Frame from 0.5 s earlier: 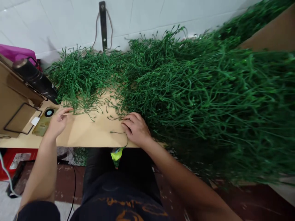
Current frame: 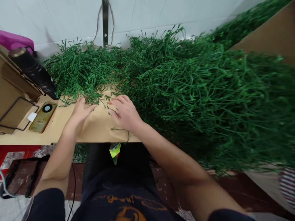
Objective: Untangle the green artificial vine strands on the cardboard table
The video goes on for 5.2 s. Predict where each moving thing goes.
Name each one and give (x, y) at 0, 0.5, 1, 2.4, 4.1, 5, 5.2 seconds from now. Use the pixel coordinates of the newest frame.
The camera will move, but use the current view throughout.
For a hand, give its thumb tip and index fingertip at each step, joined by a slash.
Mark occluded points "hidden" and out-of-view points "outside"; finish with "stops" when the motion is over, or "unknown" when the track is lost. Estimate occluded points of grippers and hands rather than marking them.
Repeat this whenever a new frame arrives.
bunch of green vine strands: (88, 92) (92, 88) (105, 80) (97, 84) (90, 89) (93, 89) (92, 90)
left hand: (93, 107)/(88, 101) (92, 100)/(92, 104) (98, 98)/(86, 82) (103, 84)/(105, 88) (109, 88)/(105, 92) (104, 90)/(105, 93) (104, 91)/(105, 92)
right hand: (110, 110)/(108, 106) (101, 90)/(104, 94) (117, 76)/(110, 86) (111, 83)/(107, 90) (117, 86)/(117, 76) (106, 96)/(106, 99) (106, 97)/(106, 101)

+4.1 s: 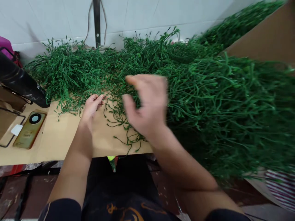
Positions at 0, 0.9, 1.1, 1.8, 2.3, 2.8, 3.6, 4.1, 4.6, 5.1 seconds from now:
single green vine strand: hidden hidden hidden hidden hidden hidden hidden (103, 102) (268, 53) (144, 95)
left hand: (105, 95)/(100, 99) (99, 97)/(101, 100) (99, 97)/(101, 100) (103, 97)/(102, 100) (101, 96)/(101, 100) (93, 97)/(92, 97) (102, 95)/(99, 99) (95, 95)/(94, 96) (98, 94)/(98, 98) (102, 96)/(100, 99)
right hand: (114, 98)/(114, 85) (102, 104)/(101, 107) (102, 105)/(101, 109) (107, 98)/(107, 98) (107, 97)/(106, 98) (104, 98)/(103, 104) (99, 101)/(103, 100) (98, 109)/(99, 114) (215, 63)/(200, 71) (139, 88)/(127, 83)

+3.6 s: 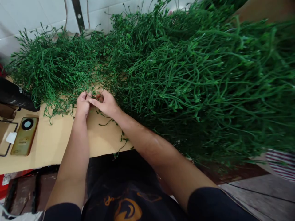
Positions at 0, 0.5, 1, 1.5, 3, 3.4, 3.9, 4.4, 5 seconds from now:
bunch of green vine strands: (74, 98) (72, 96) (71, 97) (73, 97) (76, 99) (77, 99) (74, 97) (80, 102) (81, 102)
single green vine strand: hidden (93, 99) outside (131, 91) hidden hidden hidden hidden hidden
left hand: (91, 92)/(88, 97) (84, 92)/(83, 94) (87, 91)/(87, 96) (92, 92)/(90, 96) (99, 95)/(97, 99) (100, 93)/(96, 100) (93, 90)/(91, 96) (108, 104)/(106, 106) (106, 97)/(101, 102)
right hand: (89, 99)/(94, 97) (89, 108)/(91, 113) (216, 41)/(196, 53) (123, 84)/(111, 78) (157, 60)/(152, 47) (100, 102)/(101, 99) (97, 116)/(98, 117) (145, 62)/(124, 57) (107, 100)/(108, 99)

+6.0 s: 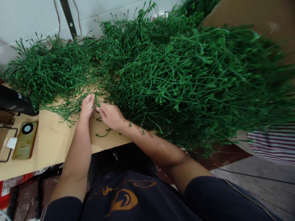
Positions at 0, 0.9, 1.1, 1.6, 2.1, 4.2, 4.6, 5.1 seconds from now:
single green vine strand: (96, 106) (98, 104) (98, 106) (106, 109) outside hidden hidden hidden
right hand: (97, 108)/(98, 111) (101, 105)/(104, 111) (100, 110)/(102, 116) (105, 108)/(110, 116) (182, 40)/(152, 51) (96, 112)/(94, 118) (97, 103)/(99, 108) (95, 103)/(101, 107)

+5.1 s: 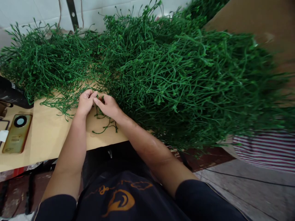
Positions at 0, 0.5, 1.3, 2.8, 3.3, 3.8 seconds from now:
bunch of green vine strands: (70, 99) (70, 99) (69, 99) (69, 100) (78, 99) (81, 99)
single green vine strand: (97, 100) (83, 132) hidden hidden hidden hidden
right hand: (93, 99)/(99, 103) (87, 122)/(89, 127) unknown

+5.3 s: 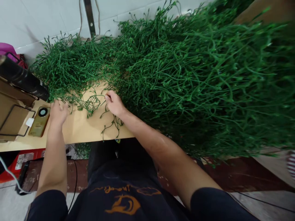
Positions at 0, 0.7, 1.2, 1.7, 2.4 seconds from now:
bunch of green vine strands: (88, 103) (93, 98) (96, 101) (94, 96) (100, 100)
left hand: (70, 107)/(66, 106) (124, 139)/(123, 131) (89, 99)/(88, 99) (95, 86)/(95, 88) (101, 93)/(101, 99)
right hand: (106, 97)/(105, 99) (108, 90)/(108, 93) (106, 88)/(109, 94) (95, 110)/(97, 110) (103, 101)/(103, 95)

